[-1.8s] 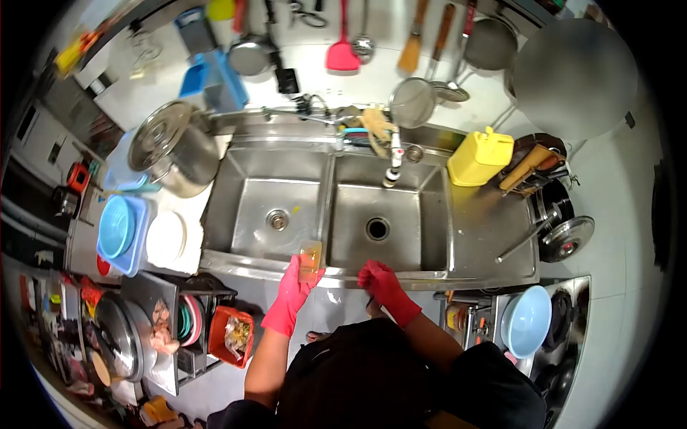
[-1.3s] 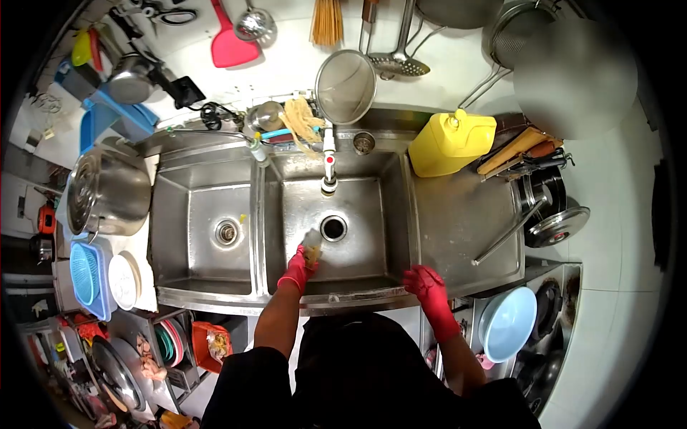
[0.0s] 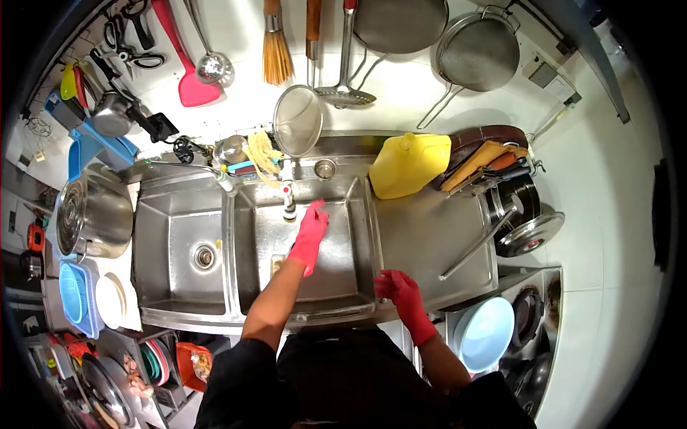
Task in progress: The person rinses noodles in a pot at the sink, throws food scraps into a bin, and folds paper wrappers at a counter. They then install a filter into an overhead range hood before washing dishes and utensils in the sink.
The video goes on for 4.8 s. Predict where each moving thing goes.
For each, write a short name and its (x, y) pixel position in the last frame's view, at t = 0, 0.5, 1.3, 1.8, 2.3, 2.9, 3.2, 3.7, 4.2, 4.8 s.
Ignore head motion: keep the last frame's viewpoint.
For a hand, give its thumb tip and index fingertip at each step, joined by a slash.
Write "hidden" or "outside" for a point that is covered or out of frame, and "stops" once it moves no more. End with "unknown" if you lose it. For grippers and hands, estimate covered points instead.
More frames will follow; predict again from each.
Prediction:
round metal drain strainer: (325, 168) (324, 191) (303, 251) stops
long-handled steel ladle: (480, 242) (480, 242) (480, 242) (480, 242) (487, 237) (505, 207) (507, 203) (509, 194) (531, 231) (419, 317)
left hand: (322, 215)/(321, 204) (327, 205)/(326, 198) (311, 273)/(307, 265) (308, 277)/(300, 268) (314, 281)/(304, 272) (313, 292)/(303, 285) (307, 299)/(296, 290) (303, 292)/(292, 284) (289, 286)/(286, 276) (287, 301)/(284, 296)
right hand: (396, 272)/(385, 272) (426, 272)/(415, 273) (421, 278)/(413, 280) (475, 257)/(461, 261) (462, 256)/(458, 262) (498, 208)/(497, 209) (495, 196)/(494, 197) (519, 202)/(520, 203) (544, 272)/(542, 279) (449, 415)/(447, 414)

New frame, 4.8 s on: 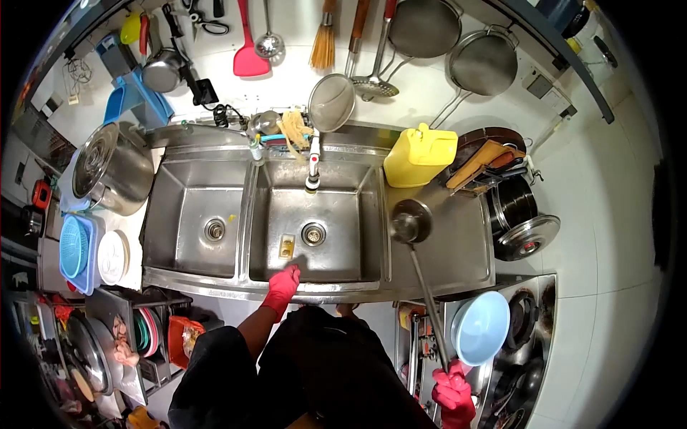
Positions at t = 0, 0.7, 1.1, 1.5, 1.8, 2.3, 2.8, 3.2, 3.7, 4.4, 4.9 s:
small clear plastic box: (287, 246) (287, 246) (287, 246) (287, 246) (287, 246) (287, 246) (294, 234) (305, 223) (290, 225) (274, 267) (274, 267)
long-handled steel ladle: (424, 287) (355, 281) (354, 278) (346, 277) (335, 274) (343, 268) (378, 271) (388, 266) (386, 266) (353, 276) (335, 282)
left hand: (297, 270)/(294, 266) (273, 272)/(271, 267) (273, 271)/(272, 266) (273, 272)/(272, 271) (273, 272)/(271, 276) (275, 270)/(273, 271) (295, 237)/(294, 230) (310, 221)/(308, 222) (290, 225)/(288, 226) (248, 242)/(247, 233) (237, 267)/(232, 258)
right hand: (458, 376)/(456, 374) (384, 362)/(384, 362) (382, 363)/(383, 362) (376, 362)/(378, 363) (367, 359)/(369, 359) (382, 351)/(382, 351) (404, 349)/(408, 350) (407, 339)/(413, 346) (411, 344)/(416, 344) (396, 356)/(398, 357) (380, 365)/(379, 365)

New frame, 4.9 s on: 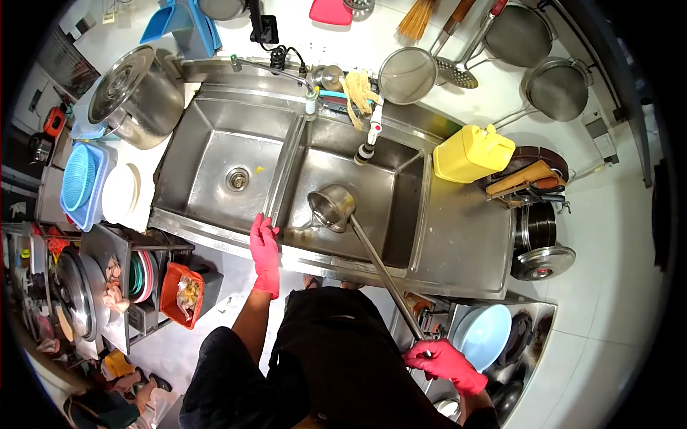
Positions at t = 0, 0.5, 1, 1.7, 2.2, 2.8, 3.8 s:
long-handled steel ladle: (379, 265) (375, 265) (463, 295) (521, 250) (515, 247) (501, 251) (501, 251)
left hand: (265, 226)/(260, 215) (264, 228)/(258, 217) (287, 220)/(280, 206) (306, 205)/(325, 210) (308, 214)/(303, 211) (304, 226)/(305, 220) (332, 201)/(334, 188)
right hand: (410, 361)/(408, 361) (419, 364)/(416, 361) (458, 383)/(454, 379) (499, 262)/(495, 264) (483, 260)/(484, 262) (444, 268)/(454, 258) (448, 257)/(427, 247)

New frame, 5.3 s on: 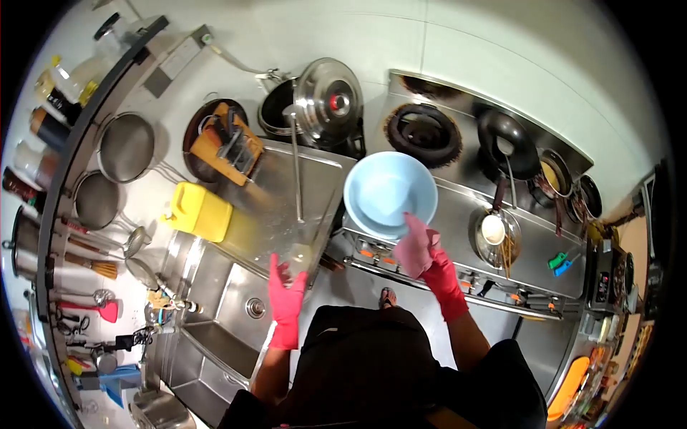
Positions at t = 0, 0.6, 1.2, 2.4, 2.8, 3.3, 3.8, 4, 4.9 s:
small clear plastic box: (297, 260) (285, 274) (348, 277) (517, 350) (545, 376) (570, 354) (581, 332) (590, 327) (598, 319)
pink cloth: (414, 247) (289, 254) (356, 256) (542, 348) (558, 376) (581, 355) (583, 327) (595, 328) (603, 319)
left hand: (303, 276)/(273, 256) (299, 285)/(274, 263) (354, 294)/(340, 263) (527, 336)/(522, 343) (553, 366)/(548, 367) (570, 344)/(565, 348) (587, 324)/(581, 326) (591, 319)/(585, 323) (600, 307)/(603, 314)
right hand: (435, 244)/(419, 236) (315, 243)/(287, 241) (387, 255)/(356, 234) (540, 350)/(554, 333) (561, 376)/(565, 366) (586, 364)/(586, 346) (586, 325)/(586, 316) (597, 327)/(597, 319) (607, 320)/(606, 312)

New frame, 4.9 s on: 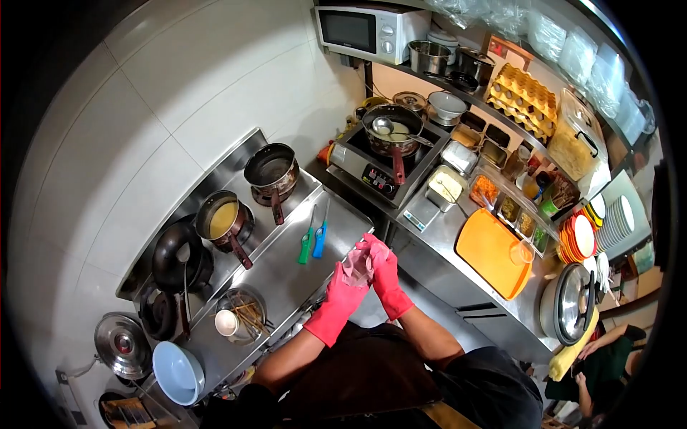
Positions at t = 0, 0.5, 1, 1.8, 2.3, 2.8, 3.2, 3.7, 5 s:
small clear plastic box: (357, 266) (347, 280) (319, 276) (256, 328) (252, 314) (270, 304) (277, 298) (311, 288) (346, 299)
pink cloth: (365, 255) (355, 265) (327, 263) (281, 286) (274, 275) stops
black wok with red handle: (177, 255) (177, 255) (177, 255) (177, 255) (177, 255) (177, 255) (177, 255) (180, 258) (148, 307)
metal wok spatula: (185, 275) (185, 275) (185, 275) (185, 275) (185, 275) (185, 275) (185, 275) (190, 274) (157, 315)
left hand: (340, 259)/(358, 250) (345, 290)/(340, 270) (319, 293)/(296, 266) (258, 338)/(240, 329) (251, 325)/(232, 314) (270, 313)/(245, 296) (179, 313)/(178, 310) (200, 312)/(203, 312) (164, 328)/(170, 324)
right hand: (374, 245)/(366, 237) (354, 250)/(345, 247) (324, 255)/(317, 250) (283, 274)/(286, 275) (274, 266)/(274, 263) (267, 293)/(267, 295) (277, 288)/(272, 289) (309, 282)/(305, 282) (350, 289)/(344, 290)

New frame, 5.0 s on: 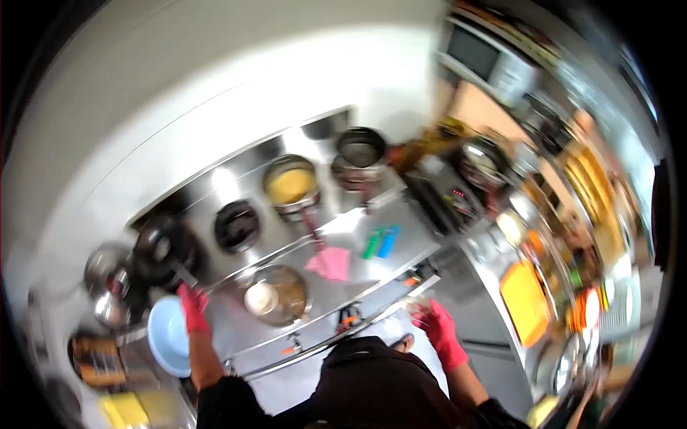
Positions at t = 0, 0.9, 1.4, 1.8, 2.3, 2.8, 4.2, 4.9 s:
small clear plastic box: (419, 310) (519, 308) (522, 299) stops
white paper towel: hidden hidden hidden hidden (602, 284) (565, 294) (538, 301) (539, 305)
left hand: (184, 285)/(191, 281) (467, 290)/(460, 279) (505, 287)/(502, 290) (524, 278)/(517, 283) (563, 279)/(555, 286) (566, 280)/(564, 289) (536, 299)/(533, 297) (526, 301)/(528, 288)
right hand: (436, 302)/(425, 301) (539, 317)/(536, 316) (551, 321)/(547, 323) (610, 283)/(611, 287) (597, 290)/(597, 288) (567, 309)/(563, 306) (539, 303)/(545, 292) (542, 314)/(540, 315)

